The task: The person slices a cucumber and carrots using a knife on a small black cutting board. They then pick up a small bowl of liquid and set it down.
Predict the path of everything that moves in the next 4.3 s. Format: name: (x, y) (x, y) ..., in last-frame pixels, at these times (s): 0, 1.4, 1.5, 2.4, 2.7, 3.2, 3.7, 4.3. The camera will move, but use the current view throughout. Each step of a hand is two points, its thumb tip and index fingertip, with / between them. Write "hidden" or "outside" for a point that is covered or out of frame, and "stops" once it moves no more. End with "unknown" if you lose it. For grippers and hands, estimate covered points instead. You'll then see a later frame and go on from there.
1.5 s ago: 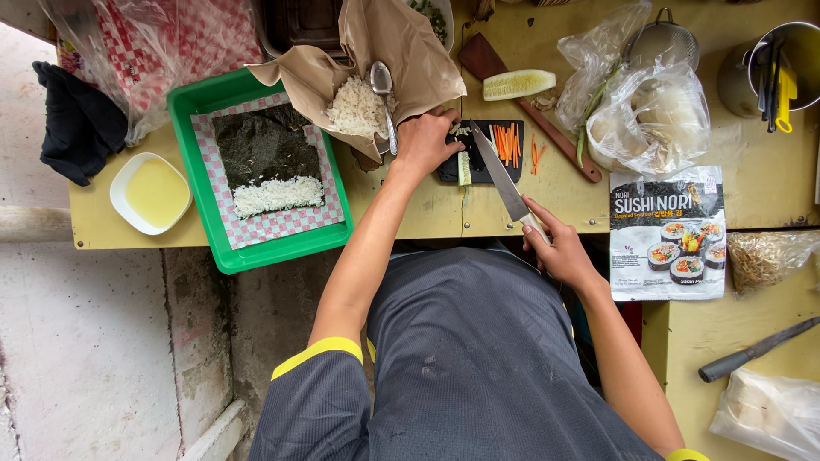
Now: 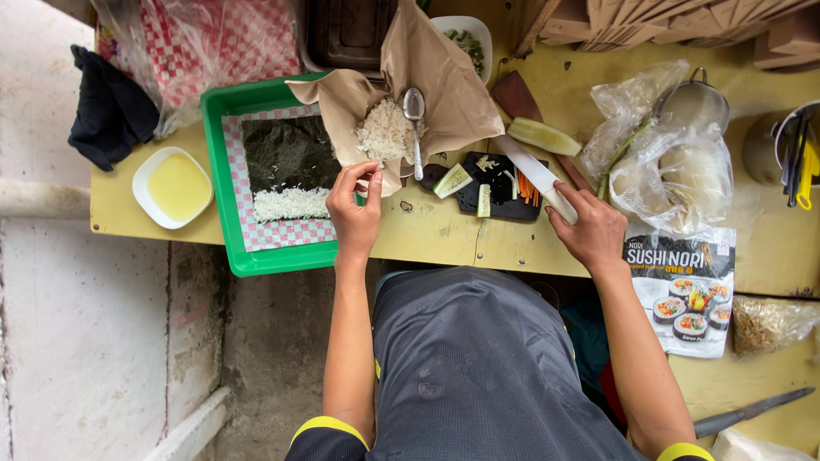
kitchen knife with white handle: (537, 175) (498, 74) (489, 64) (432, 37) (433, 37) (453, 42) (521, 52) (590, 84)
brown paper-lined bowl of rice: (400, 113) (404, 120) (403, 116) (389, 100) (392, 96) (402, 97) (444, 120) (513, 146)
metal spoon: (415, 122) (414, 141) (414, 133) (407, 121) (408, 115) hidden hidden hidden
left hand: (378, 174)/(376, 166) (378, 170)/(355, 156) (382, 171)/(359, 158) (355, 134)/(353, 125) (365, 127)/(355, 118) (377, 126)/(359, 121) (409, 148)/(396, 134) (477, 179)/(447, 161)
right hand: (550, 212)/(557, 186) (489, 125)/(494, 116) (481, 120)/(486, 113) (426, 102)/(428, 89) (420, 101)/(425, 90) (426, 111)/(432, 108) (473, 138)/(482, 141) (541, 174)/(544, 171)

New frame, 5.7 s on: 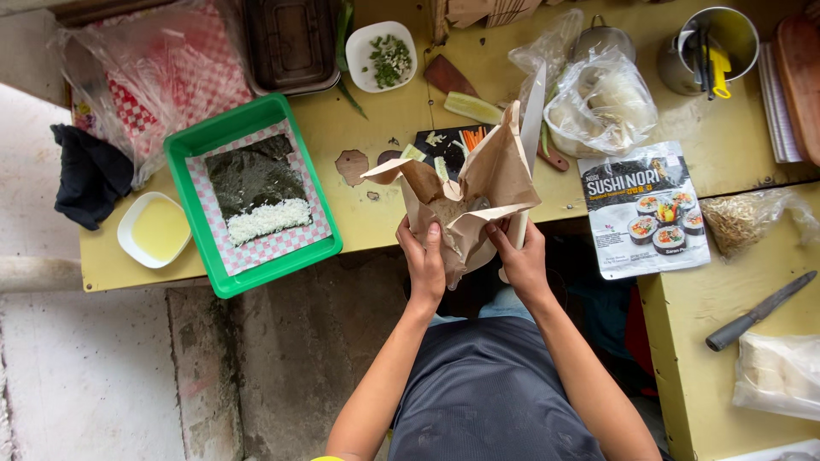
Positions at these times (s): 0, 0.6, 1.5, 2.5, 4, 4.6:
kitchen knife with white handle: (529, 147) (758, 142) outside outside (434, 150) (452, 169)
brown paper-lined bowl of rice: (464, 205) (639, 190) outside outside stops
narrow cucumber piece: (441, 168) (441, 168) (441, 168) (441, 168) (435, 186) (423, 182)
left hand: (433, 225)/(412, 211) (623, 193)/(587, 169) outside/(806, 254) (705, 223)/(712, 208) (435, 199)/(433, 169) (434, 190)/(422, 157)
right hand: (489, 226)/(495, 225) (653, 221)/(660, 226) outside outside (441, 198)/(445, 209) (459, 207)/(464, 221)

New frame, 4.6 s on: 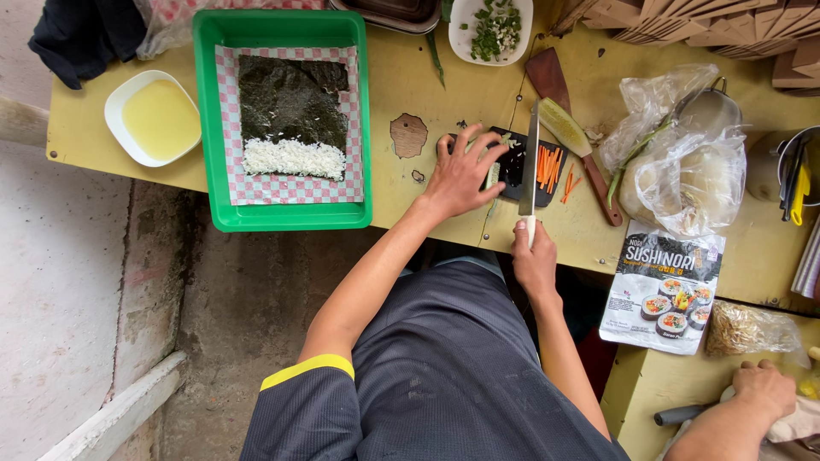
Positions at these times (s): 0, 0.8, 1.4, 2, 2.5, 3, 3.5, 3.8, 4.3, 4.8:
kitchen knife with white handle: (529, 173) (510, 170) (520, 179) (525, 203) (539, 206) (537, 198) (546, 189) (558, 183) (545, 177) (520, 194)
left hand: (500, 190)/(503, 148) (496, 175)/(501, 134) (516, 170)/(511, 126) (490, 155)/(496, 137) (498, 191)/(498, 168) (492, 188)/(495, 172) (493, 185)/(495, 170) (494, 186)/(497, 170) (489, 196)/(501, 166) (496, 190)/(501, 158)
right hand: (522, 221)/(517, 234) (496, 224)/(501, 226) (512, 237)/(510, 243) (525, 257)/(526, 261) (560, 259)/(564, 257) (562, 248)/(566, 244) (571, 237)/(575, 231) (578, 228)/(584, 222) (545, 229)/(551, 232) (516, 241)/(522, 245)

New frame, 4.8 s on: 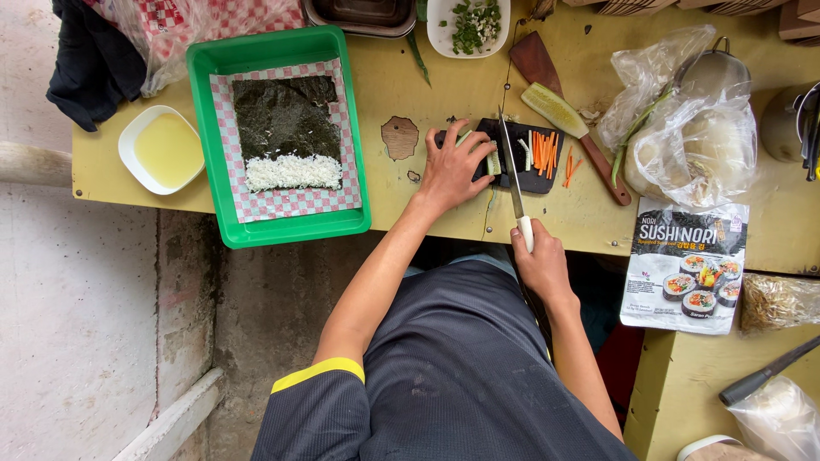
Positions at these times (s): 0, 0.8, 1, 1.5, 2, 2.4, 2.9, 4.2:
kitchen knife with white handle: (515, 182) (508, 184) (509, 185) (508, 185) (507, 184) (507, 189) (517, 169) (244, 139)
wide cucumber chunk: (464, 138) (460, 140) (461, 143) (459, 145) (460, 146) (461, 146) (462, 140) (505, 135)
narrow cucumber piece: (493, 160) (490, 158) (482, 160) (480, 164) (483, 164) (489, 165) (490, 161) (535, 143)
left hand: (490, 180)/(491, 147) (492, 174)/(492, 156) (494, 177)/(494, 158) (494, 175)/(493, 158) (493, 177)/(492, 159) (494, 176)/(493, 157) (495, 178)/(494, 156) (188, 221)/(172, 213)
right hand: (515, 230)/(522, 233) (509, 231)/(521, 232) (510, 234)/(522, 236) (512, 234)/(525, 237) (511, 234)/(524, 235) (512, 241)/(523, 237) (517, 221)/(526, 222) (296, 198)/(310, 194)

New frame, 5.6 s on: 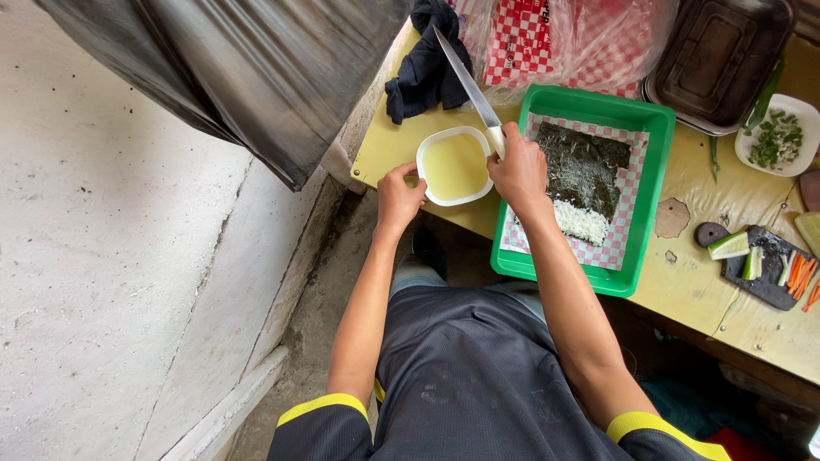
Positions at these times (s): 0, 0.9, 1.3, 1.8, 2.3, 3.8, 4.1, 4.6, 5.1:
kitchen knife with white handle: (473, 92) (630, 124) (776, 183) outside outside outside outside outside outside
white bowl of yellow liquid: (455, 166) (572, 198) (692, 255) (817, 334) outside outside outside outside outside
plastic bag of bean sprouts: outside outside outside outside outside outside outside (766, 411) (792, 414)
left hand: (425, 178)/(422, 165) (536, 207)/(531, 188) (657, 257)/(653, 238) (788, 323)/(781, 301) outside outside outside outside outside
right hand: (493, 157)/(504, 136) (624, 196)/(643, 178) (751, 268)/(777, 253) outside outside outside outside outside outside

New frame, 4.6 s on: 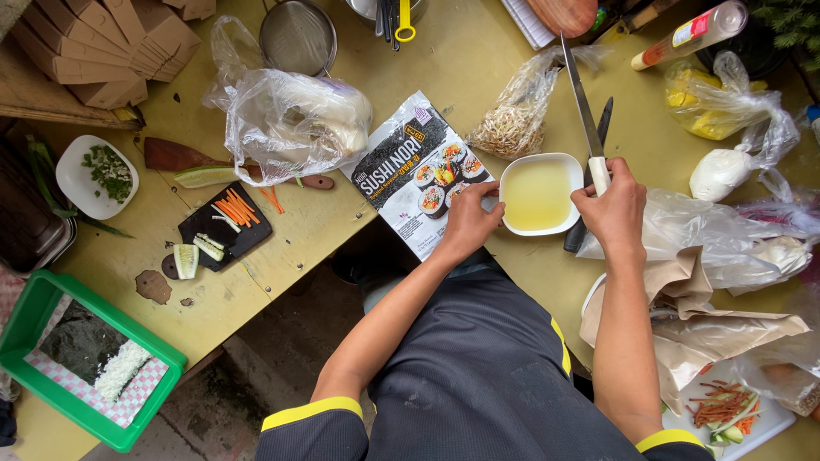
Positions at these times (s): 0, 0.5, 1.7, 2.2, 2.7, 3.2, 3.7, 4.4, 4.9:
kitchen knife with white handle: (586, 115) (599, 81) (232, 230) (230, 220) (239, 223) (249, 221) (253, 220) (261, 217) (258, 212)
white bowl of yellow liquid: (541, 195) (552, 171) (557, 119) stops
wide cucumber chunk: (186, 261) (186, 261) (193, 251) (198, 239) (199, 239) (205, 233) stops
narrow cucumber piece: (209, 246) (209, 246) (209, 246) (217, 235) (218, 233) (221, 224) (219, 227) stops
plastic bag of bean sprouts: (512, 120) (508, 111) (493, 77) stops
left hand: (502, 204)/(498, 184) (519, 193)/(511, 175) (227, 252)/(207, 242) (250, 238)/(229, 226) (246, 235)/(227, 227) (249, 232)/(233, 225) (245, 233)/(228, 225) (248, 234)/(233, 226) (250, 230)/(225, 220)
right hand: (583, 189)/(599, 170) (593, 153)/(611, 134) (261, 262)/(279, 254) (259, 248)/(278, 241) (268, 249)/(284, 240) (280, 250)/(296, 238) (289, 251)/(300, 236) stops

